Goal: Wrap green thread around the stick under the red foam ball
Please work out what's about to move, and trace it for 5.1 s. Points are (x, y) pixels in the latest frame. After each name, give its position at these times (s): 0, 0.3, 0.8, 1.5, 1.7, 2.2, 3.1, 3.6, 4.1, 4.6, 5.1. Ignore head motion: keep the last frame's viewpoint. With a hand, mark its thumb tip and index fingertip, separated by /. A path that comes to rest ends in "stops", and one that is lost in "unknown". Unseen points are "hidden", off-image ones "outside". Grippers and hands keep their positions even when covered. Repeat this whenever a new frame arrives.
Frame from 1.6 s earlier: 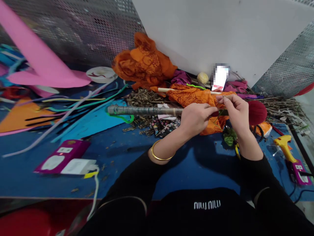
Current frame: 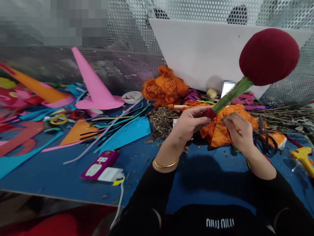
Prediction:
stick with red foam ball: (209, 115) (215, 117) (218, 119) (216, 127) (215, 129) (212, 131) (207, 125) (203, 123) (209, 118) (211, 114) (218, 119)
green thread: (223, 118) (226, 122) (230, 123) (231, 119) (229, 119) (230, 119) (235, 116) (255, 108) (242, 107) (227, 117) (233, 119)
left hand: (213, 121)/(216, 108) (218, 124)/(219, 112) (222, 122)/(222, 117) (220, 128)/(223, 123) (221, 128)/(223, 124) (219, 130)/(221, 126) (216, 124)/(223, 120) (210, 126)/(217, 119) (214, 124)/(219, 111) (216, 119)/(217, 109) (222, 123)/(223, 118)
right hand: (223, 121)/(220, 127) (235, 124)/(229, 135) (235, 118)/(233, 133) (231, 114)/(227, 122) (227, 115)/(223, 121) (227, 111)/(224, 117) (238, 110)/(235, 115) (266, 103)/(269, 104) (245, 102)/(239, 107) (231, 119)/(227, 126) (237, 112)/(240, 126)

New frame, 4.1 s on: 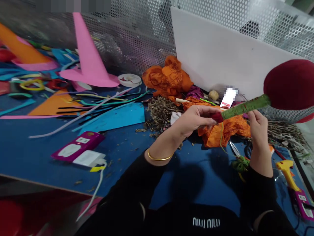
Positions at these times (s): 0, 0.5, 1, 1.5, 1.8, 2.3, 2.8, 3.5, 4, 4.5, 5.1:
stick with red foam ball: (213, 118) (215, 115) (220, 121) (222, 125) (222, 129) (219, 132) (211, 132) (208, 127) (201, 119) (215, 120) (215, 113)
green thread: (243, 114) (231, 121) (236, 124) (236, 125) (237, 123) (231, 125) (228, 123) (232, 120) (258, 118) (247, 119) (230, 121)
left hand: (217, 125)/(223, 114) (219, 121)/(221, 111) (224, 125)/(224, 121) (226, 130)/(225, 125) (225, 133)/(223, 130) (224, 134)/(225, 132) (217, 133)/(221, 127) (218, 129)/(223, 127) (212, 122)/(220, 118) (218, 124)/(223, 116) (220, 119)/(222, 110)
right hand: (247, 111)/(240, 114) (235, 123)/(229, 129) (242, 117)/(241, 131) (240, 122)/(236, 134) (241, 121)/(234, 128) (230, 121)/(224, 125) (229, 117)/(224, 122) (233, 117)/(232, 123) (272, 116)/(274, 114) unknown

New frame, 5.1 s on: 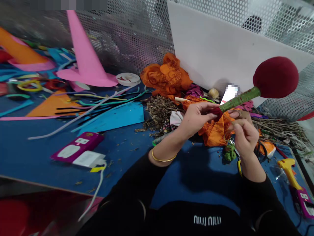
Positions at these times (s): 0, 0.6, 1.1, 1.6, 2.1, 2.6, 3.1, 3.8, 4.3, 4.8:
stick with red foam ball: (215, 111) (222, 118) (221, 116) (222, 119) (218, 113) (215, 120) (211, 126) (208, 127) (199, 114) (211, 114)
green thread: (231, 119) (237, 125) (231, 121) (233, 119) (234, 120) (236, 122) (234, 118) (233, 118) (251, 114) (248, 116)
left hand: (220, 117)/(222, 109) (224, 123)/(224, 118) (221, 120)/(222, 113) (227, 125)/(221, 116) (220, 118)/(221, 113) (219, 122)/(223, 118) (220, 128)/(222, 126) (224, 129)/(228, 127) (211, 117)/(216, 112) (213, 118)/(219, 111)
right hand: (233, 124)/(228, 129) (245, 119)/(242, 135) (241, 112)/(238, 119) (235, 114)/(236, 116) (245, 112)/(239, 126) (243, 116)/(239, 129) (238, 111)/(233, 115) (233, 112)/(230, 115) (260, 113)/(259, 119) (250, 112)/(251, 114)

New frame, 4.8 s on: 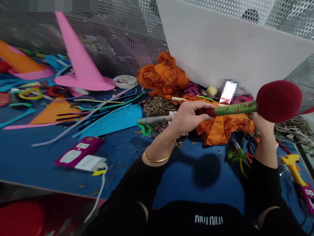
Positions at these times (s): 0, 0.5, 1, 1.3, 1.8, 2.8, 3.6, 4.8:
stick with red foam ball: (209, 112) (212, 111) (215, 115) (213, 117) (209, 124) (202, 123) (211, 114) (219, 117)
green thread: (248, 112) (222, 116) (229, 117) (228, 119) (229, 117) (230, 116) (247, 109) (232, 118)
left hand: (211, 116)/(216, 109) (214, 115)/(219, 106) (217, 119)/(221, 113) (217, 119)/(221, 115) (216, 125)/(220, 122) (219, 124)/(221, 122) (214, 119)/(219, 112) (221, 121)/(224, 117)
right hand: (250, 108)/(251, 110) (219, 118)/(219, 125) (232, 114)/(232, 127) (231, 115)/(232, 129) (234, 113)/(226, 121) (231, 110)/(228, 116) (250, 107)/(250, 108) (234, 111)/(232, 123)

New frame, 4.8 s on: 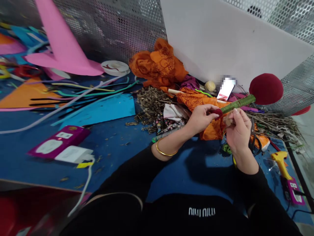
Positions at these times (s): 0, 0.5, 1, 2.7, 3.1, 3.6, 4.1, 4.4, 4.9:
stick with red foam ball: (217, 113) (214, 118) (209, 123) (214, 112) (213, 105) (217, 110) (217, 114) (211, 117) (207, 123)
green thread: (231, 113) (232, 111) (227, 112) (243, 109) (221, 111) (230, 112) (230, 116) (227, 113) (225, 112)
left hand: (219, 117)/(222, 113) (219, 120)/(222, 118) (217, 123)/(220, 121) (217, 117)/(220, 109) (215, 110)/(217, 102) (217, 114)/(220, 109) (216, 116)/(221, 111) (215, 119)/(218, 114) (216, 123)/(218, 120)
right hand: (233, 107)/(230, 119) (237, 106)/(230, 112) (229, 106)/(222, 110) (243, 104)/(240, 108) (220, 114)/(218, 120) (234, 107)/(229, 118) (235, 110)/(228, 120) (232, 111)/(223, 116) (227, 105)/(220, 109)

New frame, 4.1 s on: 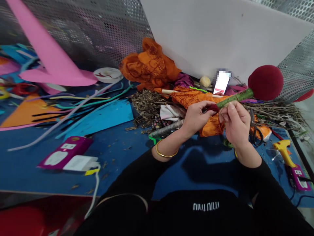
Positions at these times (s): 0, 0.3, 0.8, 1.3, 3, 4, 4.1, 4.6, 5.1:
stick with red foam ball: (213, 108) (208, 112) (204, 119) (202, 118) (208, 105) (209, 105) (211, 106) (211, 106) (210, 112)
green thread: (224, 109) (221, 107) (220, 106) (222, 104) hidden (224, 106) (226, 108) (227, 102) (226, 102)
left hand: (213, 111)/(217, 106) (212, 113)/(215, 109) (214, 118)/(215, 115) (216, 118)/(218, 115) (211, 110)/(214, 101) (212, 109)/(213, 97) (213, 109)/(213, 97) (211, 112)/(212, 100) (210, 97)/(215, 117)
right hand: (229, 103)/(223, 114) (226, 104)/(217, 110) (221, 98)/(215, 103) (223, 99)/(217, 102) unknown

